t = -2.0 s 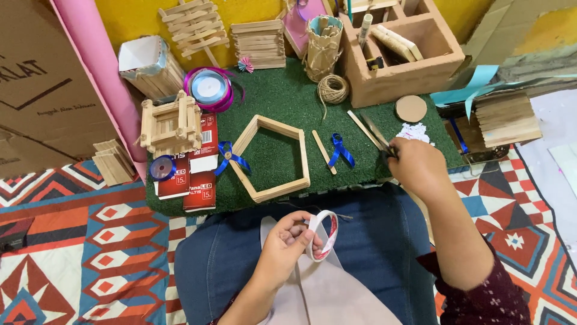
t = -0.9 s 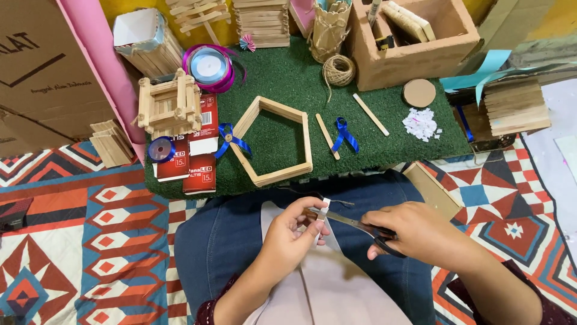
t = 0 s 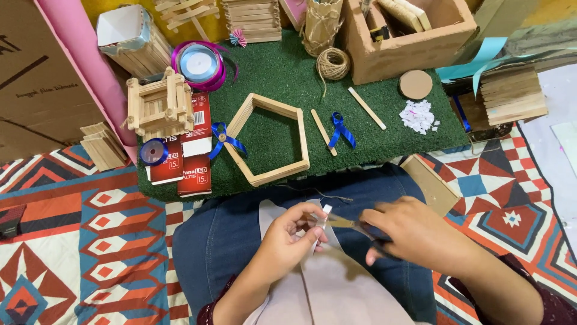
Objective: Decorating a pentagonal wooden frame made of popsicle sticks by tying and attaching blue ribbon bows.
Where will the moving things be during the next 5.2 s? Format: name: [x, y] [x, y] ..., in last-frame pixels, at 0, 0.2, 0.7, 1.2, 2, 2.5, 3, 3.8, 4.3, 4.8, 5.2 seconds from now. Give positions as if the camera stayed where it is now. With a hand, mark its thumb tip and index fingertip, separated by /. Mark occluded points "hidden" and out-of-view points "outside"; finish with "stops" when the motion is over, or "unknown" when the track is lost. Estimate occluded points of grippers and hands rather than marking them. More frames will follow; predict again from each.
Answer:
black-handled scissors: [359, 227] [367, 205] [389, 120] stops
white tape roll: [321, 228] [321, 231] [306, 228] [310, 225] [300, 187] [313, 192] [310, 203] [173, 172] [175, 164] stops
pentagonal popsicle-stick frame: [266, 140] [266, 140] [266, 140] [266, 140] [266, 138] [272, 139] [268, 141] [270, 140] [276, 140] [280, 150] [291, 163]
left hand: [320, 234]/[326, 217] [315, 239]/[320, 218] [296, 220]/[301, 210] [298, 209]/[305, 195] [295, 191]/[303, 180] [304, 191]/[306, 185] [296, 204]/[299, 187] [157, 172]/[154, 171] [164, 175]/[150, 168] [299, 167]/[285, 140] [324, 148]/[317, 134]
right hand: [368, 261]/[364, 224] [372, 241]/[375, 202] [384, 137]/[407, 125] [326, 187]/[325, 182] [327, 155]/[330, 141] [309, 158]/[319, 135] [319, 120]/[317, 120] [310, 124]/[317, 116] [310, 128]/[322, 104] [318, 142]/[335, 119] [322, 158]/[338, 134]

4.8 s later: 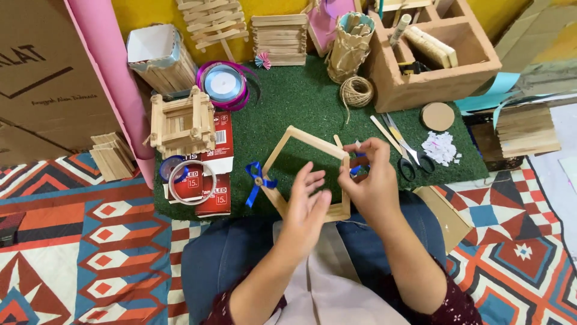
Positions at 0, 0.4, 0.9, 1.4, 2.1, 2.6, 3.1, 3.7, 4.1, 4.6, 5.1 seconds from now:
pentagonal popsicle-stick frame: [304, 174] [312, 187] [311, 189] [309, 189] [308, 190] [308, 190] [307, 190] [309, 191] stops
left hand: [328, 195]/[311, 165] [347, 174]/[337, 158] [346, 177]/[340, 159] [343, 178]/[340, 160] [344, 177]/[343, 165] [344, 176]/[347, 170] [346, 177]/[346, 170] [349, 177]/[346, 170] [354, 179]/[347, 174] [351, 181]/[345, 171] [351, 184]/[344, 166]
right hand: [343, 169]/[362, 149] [346, 185]/[364, 163] [356, 176]/[354, 179] [356, 175]/[353, 178] [359, 167]/[353, 172] [349, 170]/[347, 174] [356, 171]/[350, 176] [351, 170]/[351, 168] [350, 170]/[359, 166] [352, 177]/[349, 169] [353, 170]/[350, 169]

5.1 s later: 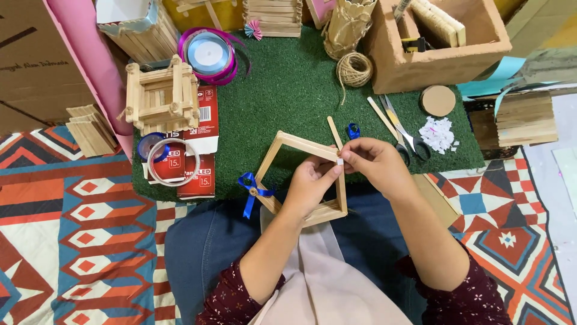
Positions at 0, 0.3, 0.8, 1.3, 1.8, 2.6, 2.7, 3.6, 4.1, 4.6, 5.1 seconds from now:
pentagonal popsicle-stick frame: [300, 179] [300, 180] [296, 178] [294, 175] [281, 141] stops
left hand: [342, 169]/[335, 150] [341, 166]/[334, 152] [347, 174]/[334, 156] [345, 174]/[333, 161] [325, 151]/[306, 130] [319, 154]/[315, 154] [322, 150]/[317, 156] stops
right hand: [345, 154]/[342, 153] [344, 153]/[342, 151] [342, 159]/[340, 154] [345, 168]/[341, 158] [331, 146]/[325, 140] [331, 140]/[328, 139] [330, 136]/[332, 142] [331, 144]/[333, 144] [333, 145]/[340, 149] [332, 141]/[338, 148] [334, 145]/[333, 144]

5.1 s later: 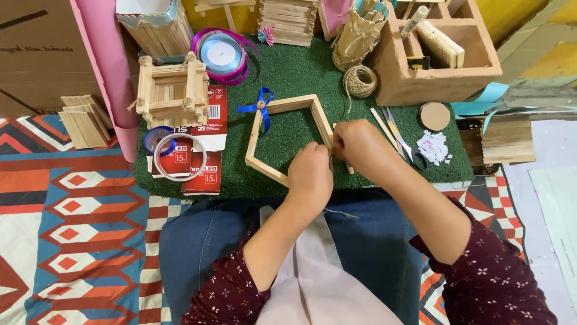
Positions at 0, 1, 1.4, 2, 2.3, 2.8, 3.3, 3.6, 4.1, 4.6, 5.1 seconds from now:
left hand: [329, 157]/[322, 161] [327, 158]/[322, 161] [328, 158]/[323, 161] [328, 160]/[323, 160] [327, 159]/[323, 160] [328, 159]/[323, 161] [327, 158]/[323, 161] [327, 158]/[324, 160] [330, 164]/[324, 158] [264, 149]/[241, 133] [258, 160]/[247, 160]
right hand: [340, 151]/[339, 151] [340, 147]/[343, 148] [341, 156]/[340, 148] [339, 152]/[343, 147] [342, 147]/[339, 142] [342, 154]/[340, 146] [341, 149]/[342, 146] [342, 153]/[341, 145] [335, 152]/[345, 146] [405, 117]/[406, 121] [432, 147]/[430, 147]

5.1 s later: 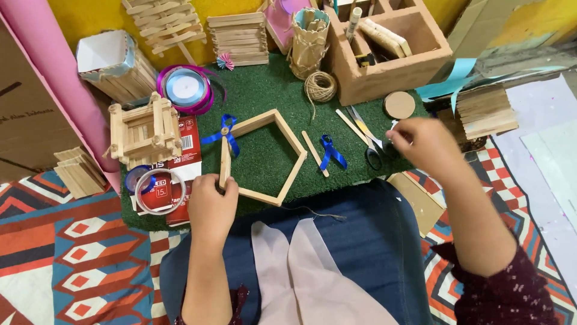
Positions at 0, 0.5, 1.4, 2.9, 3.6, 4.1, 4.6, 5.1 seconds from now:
pentagonal popsicle-stick frame: [262, 156] [262, 170] [267, 174] [265, 175] [266, 175] [258, 167] [250, 158] [250, 158]
blue ribbon bow: [330, 152] [326, 148] [308, 165] [306, 168] [306, 168] [340, 149] [335, 174] [320, 194]
left hand: [231, 180]/[223, 181] [247, 208]/[233, 206] [258, 215]/[239, 204] [258, 217]/[239, 204] [258, 217]/[239, 206] [249, 210]/[233, 203] [258, 218]/[211, 216] [314, 203]/[310, 199]
right hand: [395, 138]/[395, 137] [332, 148]/[336, 148] [311, 165]/[315, 159] [311, 165]/[313, 161] [308, 165]/[311, 162] [345, 149]/[346, 142] [341, 174]/[346, 156] [332, 190]/[332, 174]

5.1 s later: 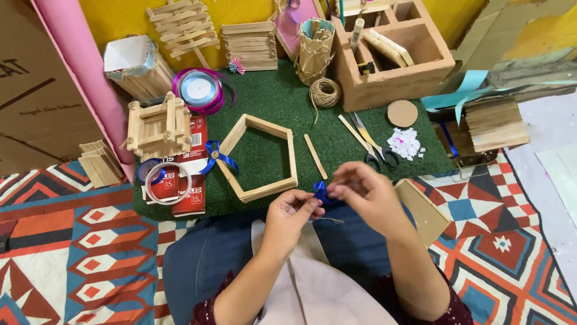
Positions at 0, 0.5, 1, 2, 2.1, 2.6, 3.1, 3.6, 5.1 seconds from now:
black-handled scissors: [373, 145] [373, 142] [390, 173] [333, 184] [326, 191] [321, 188] [320, 185] [320, 184] [347, 189]
blue ribbon bow: [322, 192] [298, 177] [289, 168] [291, 154] [288, 154] [288, 154] [289, 154] [287, 154] [299, 155]
left hand: [316, 201]/[314, 197] [293, 178]/[291, 176] [285, 173]/[285, 171] [300, 164]/[298, 163] [299, 164]/[297, 163] [306, 164]/[300, 163] [307, 163]/[302, 162] [307, 162]/[301, 162] [305, 169]/[301, 163]
right hand: [333, 189]/[334, 174] [382, 168]/[388, 144] [373, 219]/[379, 162] [311, 206]/[320, 172] [309, 214]/[316, 190] [305, 209]/[314, 200] [304, 211]/[313, 200] [305, 208]/[314, 200] [344, 227]/[347, 206]

